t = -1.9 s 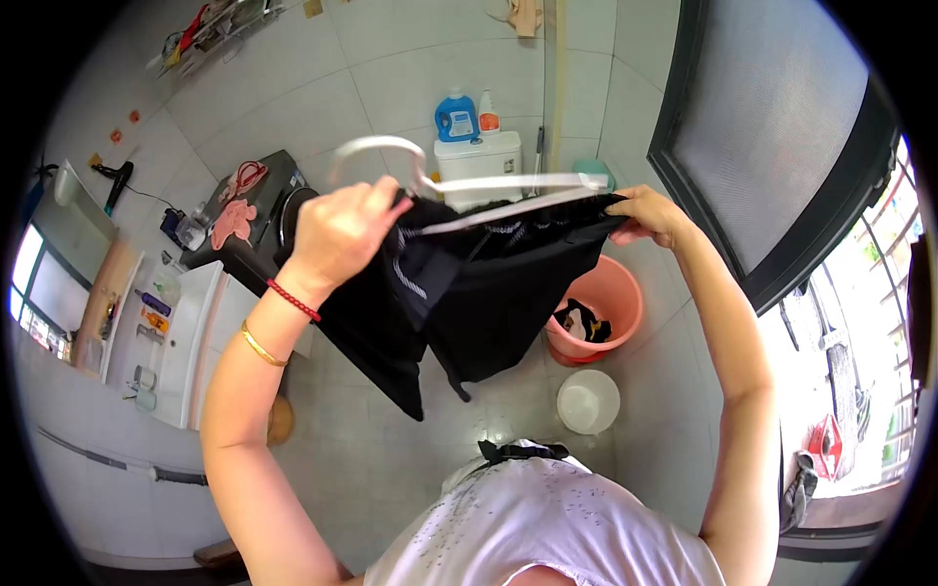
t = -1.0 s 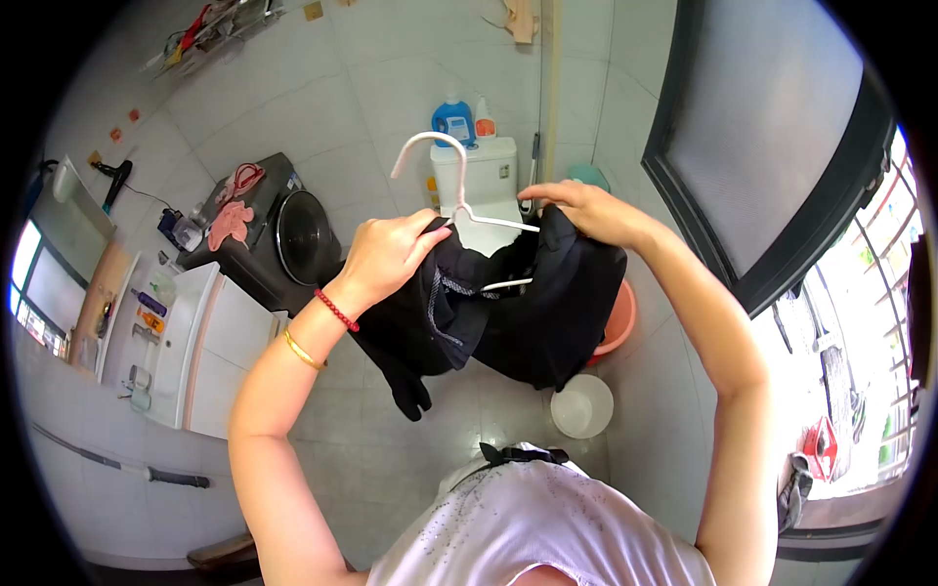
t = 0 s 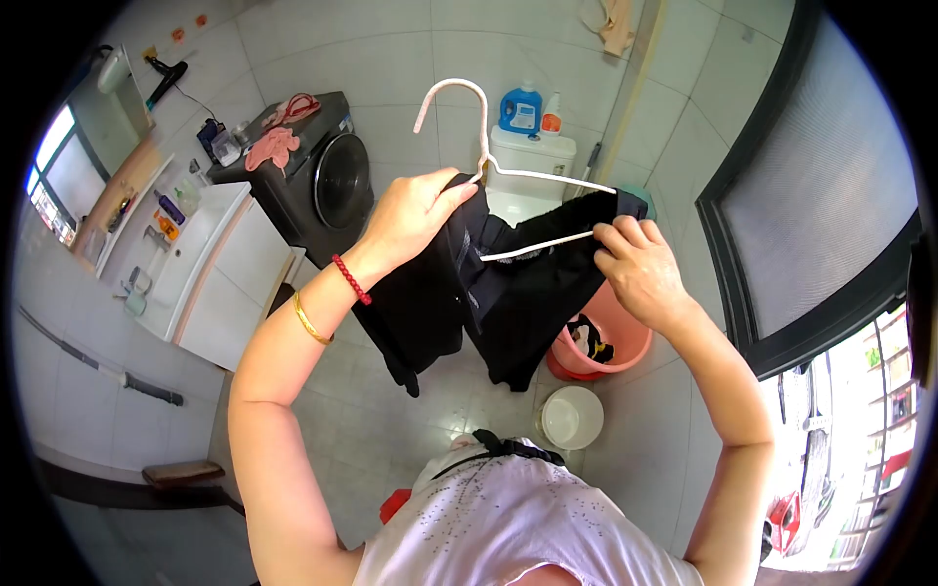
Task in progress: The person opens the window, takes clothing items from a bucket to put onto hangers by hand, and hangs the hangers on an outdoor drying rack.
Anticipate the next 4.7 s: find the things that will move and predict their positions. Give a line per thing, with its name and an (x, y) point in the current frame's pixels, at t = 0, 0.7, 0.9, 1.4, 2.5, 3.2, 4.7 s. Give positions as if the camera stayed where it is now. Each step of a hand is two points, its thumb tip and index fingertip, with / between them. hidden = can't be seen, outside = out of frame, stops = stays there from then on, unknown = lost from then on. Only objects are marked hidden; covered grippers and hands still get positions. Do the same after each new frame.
black trousers: (484, 293) (449, 297) (442, 301) (463, 319) (453, 321) (490, 340) (499, 307)
white clothes hanger: (491, 171) (464, 175) (471, 179) (503, 218) (487, 225) (495, 246) (517, 223)
left hand: (472, 188)/(445, 200) (447, 189)/(431, 205) (453, 194)/(441, 206) (474, 215)/(464, 219) (472, 256)/(479, 218) (489, 311)/(485, 267) (517, 255)/(516, 256)
right hand: (613, 270)/(613, 260) (545, 288)/(534, 259) (513, 318)/(514, 273) (498, 331)/(510, 319) (526, 297)/(530, 295) (516, 263)/(529, 277) (548, 264)/(540, 251)

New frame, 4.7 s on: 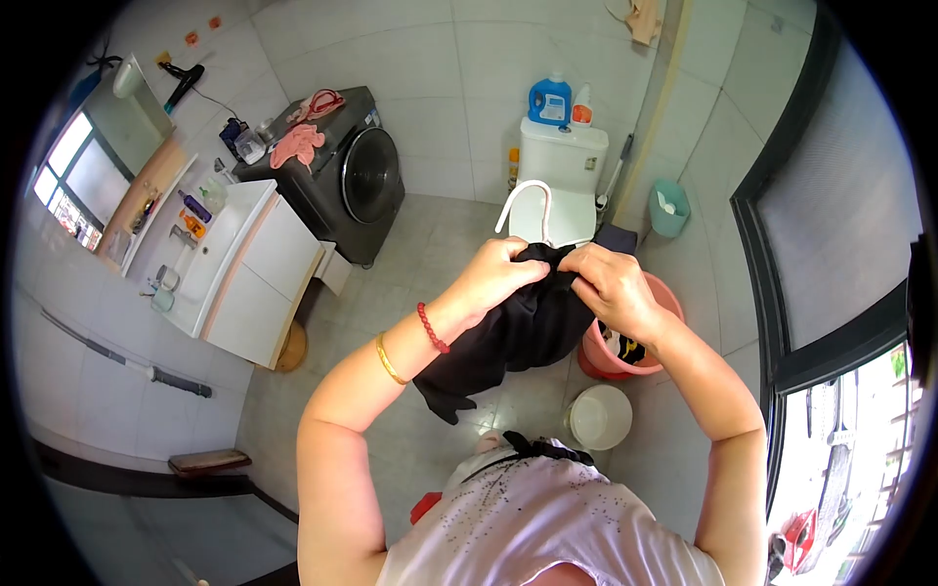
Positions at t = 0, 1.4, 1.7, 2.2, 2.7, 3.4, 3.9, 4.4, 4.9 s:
black trousers: (525, 322) (551, 352) (559, 361) (585, 372) (592, 357) (568, 362) (572, 363) (581, 352) (579, 364)
white clothes hanger: (545, 231) (567, 259) (584, 271) (612, 276) (621, 274) (606, 283) (601, 282) (604, 276) (605, 288)
left hand: (545, 266)/(544, 267) (573, 295)/(569, 290) (584, 308)/(581, 303) (612, 324)/(615, 314) (616, 299)/(621, 293) (604, 318)/(595, 318) (602, 315)/(593, 313) (607, 307)/(599, 308) (610, 316)/(597, 312)
right hand: (578, 277)/(569, 263) (598, 310)/(590, 296) (606, 314)/(597, 292) (641, 317)/(631, 280) (654, 340)/(651, 325) (617, 321)/(613, 302) (609, 321)/(608, 305) (614, 323)/(615, 300) (612, 328)/(610, 313)

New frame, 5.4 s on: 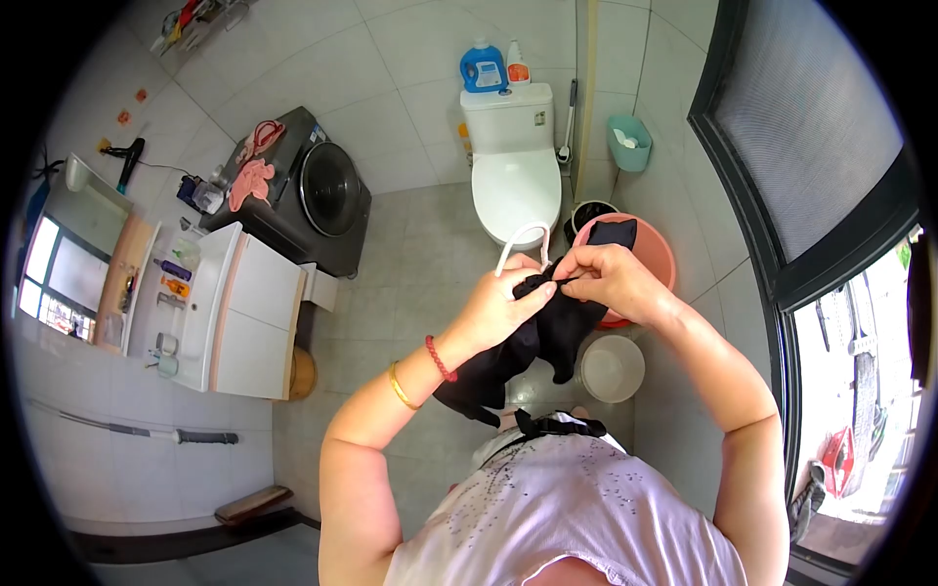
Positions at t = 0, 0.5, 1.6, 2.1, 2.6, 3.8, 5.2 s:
black trousers: (539, 330) (531, 335) (518, 338) (507, 337) (521, 339) (525, 372) (549, 347)
white clothes hanger: (545, 255) (547, 257) (533, 261) (523, 261) (537, 261) (558, 287) (567, 276)
left hand: (551, 287)/(544, 288) (552, 278)/(551, 285) (536, 282)/(537, 287) (520, 276)/(525, 284) (536, 288)/(537, 293) (561, 323)/(552, 314) (568, 311)/(563, 316)
right hand: (567, 286)/(559, 280) (572, 304)/(563, 282) (564, 307)/(555, 298) (562, 306)/(548, 295) (560, 303)/(555, 292) (573, 312)/(566, 304) (591, 317)/(580, 297)

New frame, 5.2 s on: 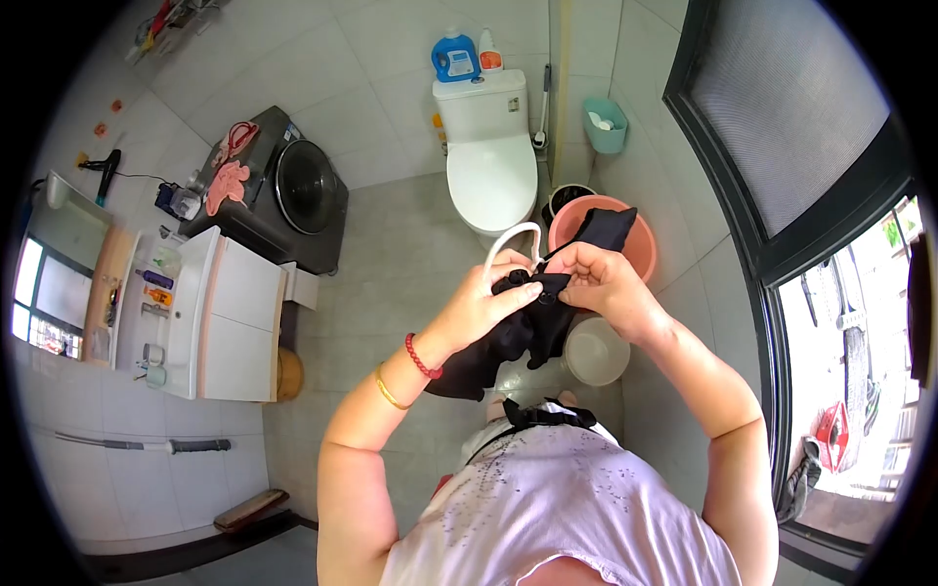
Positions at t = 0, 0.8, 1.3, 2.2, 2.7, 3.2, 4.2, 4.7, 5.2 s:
black trousers: (520, 330) (526, 319) (571, 279) (746, 357) (851, 427) hidden hidden hidden (863, 312)
white clothes hanger: (535, 256) (577, 236) (663, 200) hidden hidden hidden hidden hidden hidden
left hand: (537, 292)/(534, 298) (566, 254)/(569, 265) (626, 233)/(619, 225) (901, 236)/(896, 219) unknown
right hand: (563, 297)/(549, 277) (595, 289)/(593, 260) (745, 271)/(736, 233) (865, 502)/(892, 407) unknown

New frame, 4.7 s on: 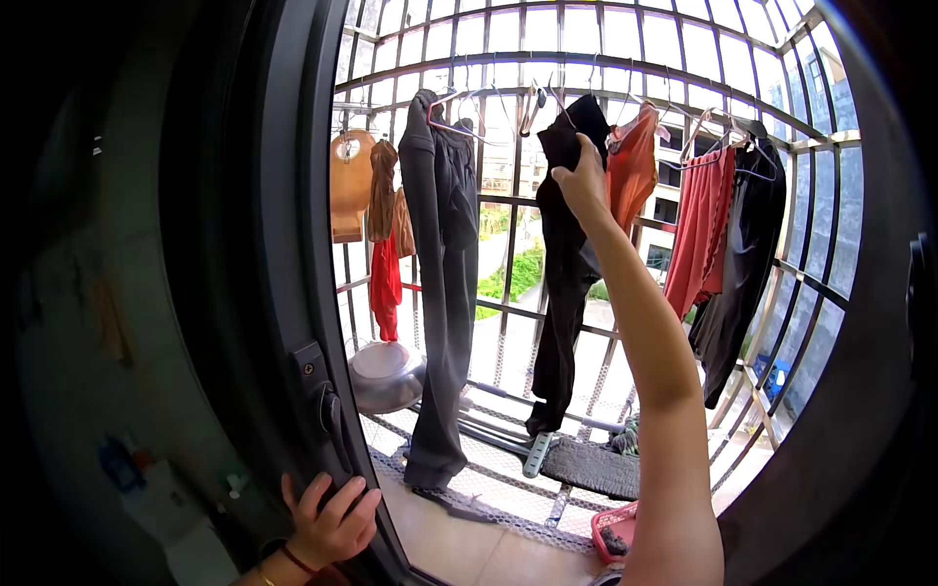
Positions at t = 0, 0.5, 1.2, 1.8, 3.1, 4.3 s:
black trousers: (564, 256) (528, 458) (528, 458) (528, 458) (568, 377) hidden
white clothes hanger: (589, 85) (600, 151) (600, 151) (613, 122) (625, 140) hidden
left hand: (365, 512)/(373, 499) (360, 505)/(374, 497) (446, 567)/(457, 561) (509, 508)/(481, 486) (543, 330)/(563, 323) unknown
right hand: (563, 163)/(582, 134) (602, 298)/(594, 296) (548, 387)/(554, 385) (609, 106)/(614, 111) (643, 150)/(630, 162) unknown

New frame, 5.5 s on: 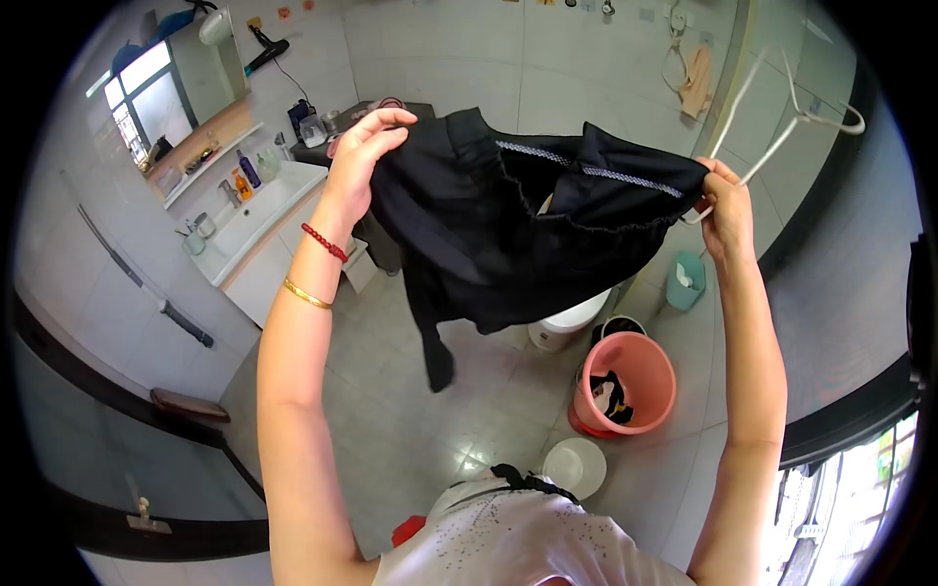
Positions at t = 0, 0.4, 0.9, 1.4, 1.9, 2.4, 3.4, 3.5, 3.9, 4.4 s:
black trousers: (520, 227) (533, 259) (597, 262) (588, 304) (523, 293) (518, 298) (646, 340) (641, 341) (587, 316) (582, 350)
white clothes hanger: (777, 125) (761, 92) (689, 69) (733, 179) (650, 279) (631, 336) (703, 302) (701, 297) (713, 280) (640, 297)
left hand: (399, 131)/(410, 122) (423, 189)/(431, 176) (548, 287)/(538, 268) (537, 191)/(542, 195) (534, 200)/(527, 202) (528, 204)/(520, 198) (681, 262)/(670, 243) (675, 268)/(661, 248) (680, 249)/(672, 232) (602, 270)/(591, 256)
right hand: (700, 177)/(691, 163) (688, 155)/(677, 147) (645, 137)/(632, 131) (705, 273)/(697, 270) (667, 380)/(653, 355) (665, 430)/(646, 409) (710, 402)/(689, 376) (724, 390)/(695, 371) (634, 370)/(638, 355) (698, 309)/(689, 307)

